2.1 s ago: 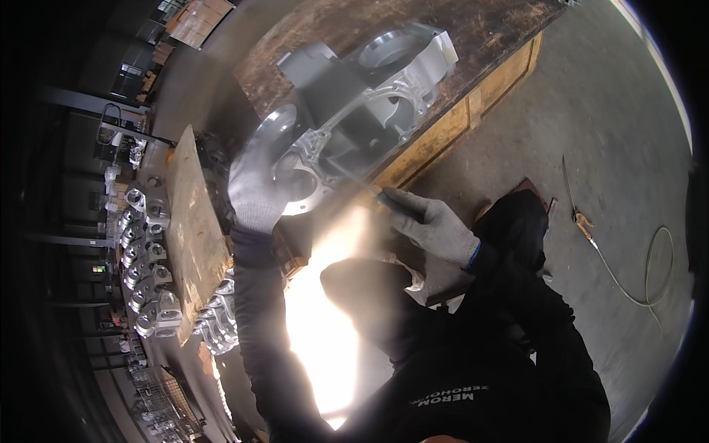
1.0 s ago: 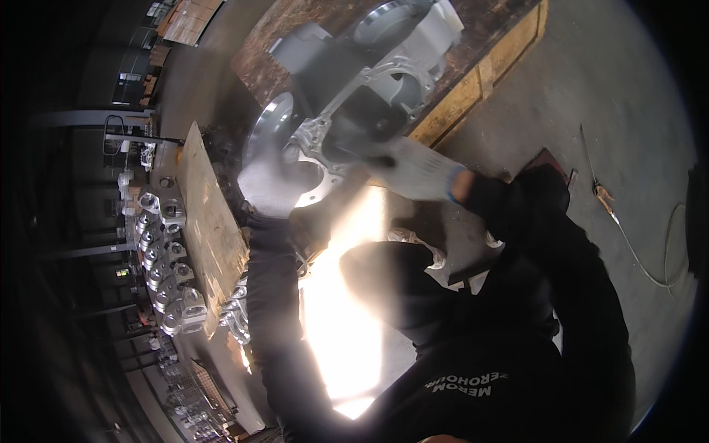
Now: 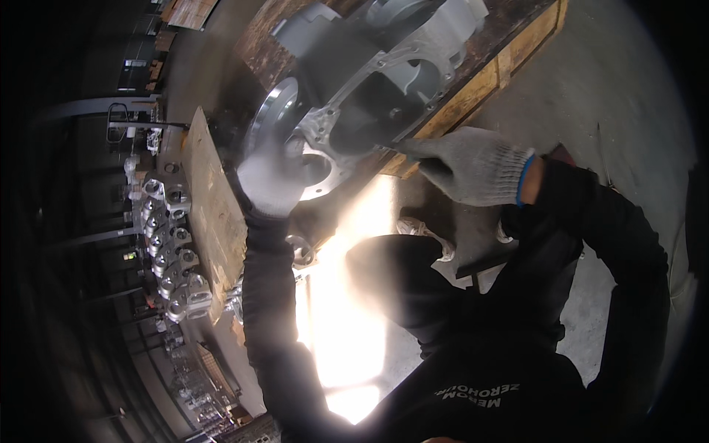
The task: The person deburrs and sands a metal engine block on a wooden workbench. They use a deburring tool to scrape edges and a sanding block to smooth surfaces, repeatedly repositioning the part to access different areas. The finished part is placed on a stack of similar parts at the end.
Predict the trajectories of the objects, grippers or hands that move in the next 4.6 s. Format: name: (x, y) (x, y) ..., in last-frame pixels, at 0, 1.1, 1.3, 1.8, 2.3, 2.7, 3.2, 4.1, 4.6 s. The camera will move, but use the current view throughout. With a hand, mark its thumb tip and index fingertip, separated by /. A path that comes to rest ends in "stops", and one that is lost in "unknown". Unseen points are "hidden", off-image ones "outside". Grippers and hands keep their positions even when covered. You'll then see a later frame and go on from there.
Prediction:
hand file with black and green handle: (394, 146) (384, 150) (353, 147) (346, 155) (381, 150) (356, 136) (394, 151) (382, 167) (385, 161)
left hand: (309, 137)/(298, 113) (291, 141)/(276, 127) (284, 140)/(277, 137) (281, 145)/(278, 139) (302, 136)/(286, 116) (299, 139)/(286, 120) (280, 188)/(280, 174) (367, 169)/(384, 170) (376, 170)/(385, 158)
right hand: (390, 155)/(376, 140) (389, 174)/(375, 167) (361, 166)/(339, 162) (358, 175)/(336, 154) (373, 158)/(362, 143) (369, 152)/(361, 143) (383, 153)/(369, 141) (386, 171)/(380, 164) (398, 181)/(390, 167)

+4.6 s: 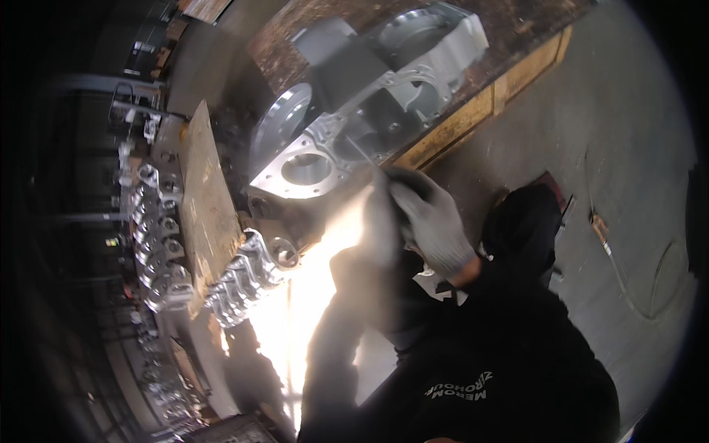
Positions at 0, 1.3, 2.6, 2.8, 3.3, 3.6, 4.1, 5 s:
hand file with black and green handle: (380, 171) (390, 144) (398, 157) (383, 144) (374, 155) (364, 158) (361, 161) (413, 196)
left hand: (371, 179)/(380, 169) (399, 144)/(424, 153) (296, 121)/(292, 124) (297, 123)/(289, 135) (292, 124)/(291, 137) (279, 119)/(279, 138) (265, 124)/(264, 135) (296, 122)/(295, 106)
right hand: (391, 189)/(384, 176) (409, 167)/(396, 167) (397, 176)/(394, 166) (394, 165)/(398, 158) (390, 181)/(382, 171) (390, 191)/(379, 183) (364, 193)/(352, 171) (425, 212)/(418, 184)

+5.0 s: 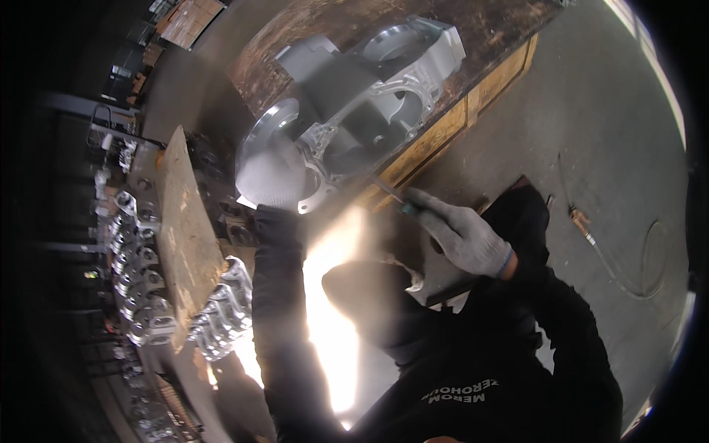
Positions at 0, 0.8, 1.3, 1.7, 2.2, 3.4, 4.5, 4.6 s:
hand file with black and green handle: (403, 204) (396, 161) (403, 170) (446, 145) (420, 146) (398, 107) (410, 107) (427, 116)
left hand: (282, 136)/(282, 120) (290, 124)/(288, 156) (278, 126)/(273, 144) (281, 129)/(276, 142) (292, 130)/(291, 145) (291, 126)/(294, 146) (346, 122)/(329, 135) (346, 123)/(325, 136)
right hand: (417, 218)/(406, 193) (397, 179)/(390, 158) (418, 191)/(411, 163) (463, 163)/(452, 146) (417, 157)/(418, 126) (404, 122)/(403, 100) (419, 136)/(415, 106) (424, 134)/(425, 109)

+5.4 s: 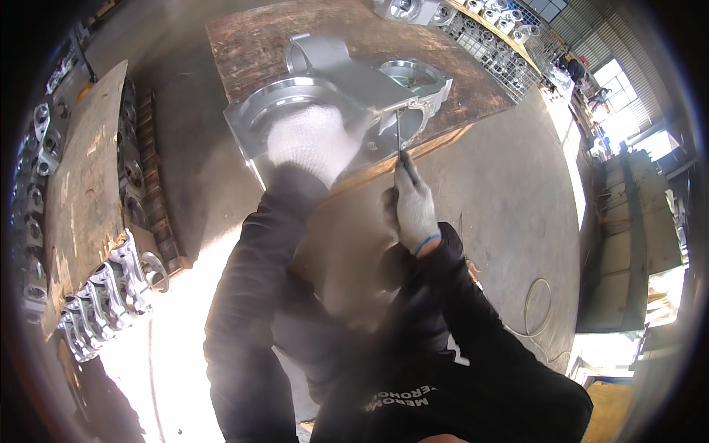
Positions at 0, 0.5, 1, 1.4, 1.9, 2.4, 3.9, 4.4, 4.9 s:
hand file with black and green handle: (400, 153) (403, 147) (400, 139) (403, 147) (404, 161) (406, 139) (403, 149) (402, 157) (405, 152)
left hand: (367, 119)/(331, 126) (368, 116)/(330, 123) (370, 117)/(328, 130) (369, 115)/(326, 127) (364, 117)/(323, 127) (370, 117)/(332, 124) (351, 116)/(324, 94) (336, 114)/(317, 92) (342, 111)/(322, 81)
right hand: (394, 156)/(397, 141) (397, 156)/(397, 141) (394, 162)/(393, 138) (404, 154)/(401, 135) (401, 157)/(397, 143) (407, 157)/(407, 139) (401, 155)/(400, 133) (397, 165)/(395, 142) (407, 180)/(407, 147)

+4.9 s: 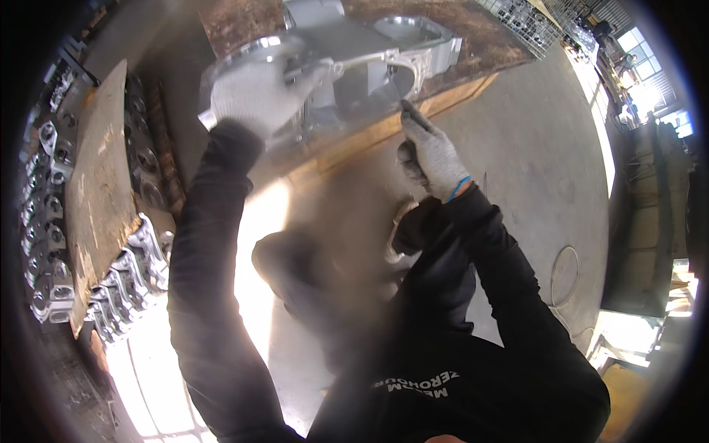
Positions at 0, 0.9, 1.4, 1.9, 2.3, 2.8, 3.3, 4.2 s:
hand file with black and green handle: (403, 104) (417, 117) (416, 112) (419, 122) (413, 128) (421, 128) (410, 95) (413, 100)
left hand: (322, 67)/(301, 40) (327, 73)/(299, 70) (324, 68)/(297, 49) (325, 69)/(303, 46) (325, 78)/(306, 59) (325, 71)/(304, 47) (329, 77)/(308, 54) (341, 74)/(316, 56)
right hand: (407, 134)/(406, 99) (421, 154)/(419, 122) (426, 150)/(423, 119) (430, 154)/(427, 121) (421, 161)/(419, 132) (426, 153)/(424, 129) (406, 114)/(404, 97) (410, 112)/(406, 98)

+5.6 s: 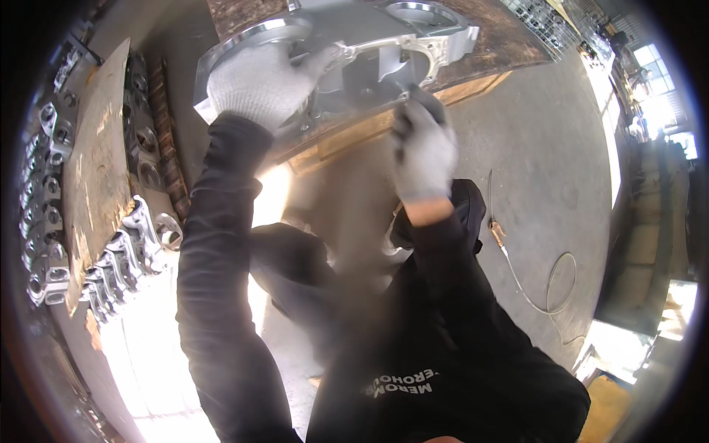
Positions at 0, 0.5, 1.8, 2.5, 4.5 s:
left hand: (332, 53)/(304, 33) (333, 52)/(303, 27) (392, 130)/(395, 105) (446, 113)/(425, 107) (306, 72)/(283, 55)
right hand: (416, 98)/(416, 92) (394, 110)/(391, 106) (413, 118)/(414, 109) (415, 119)/(398, 110) (401, 107)/(395, 99)

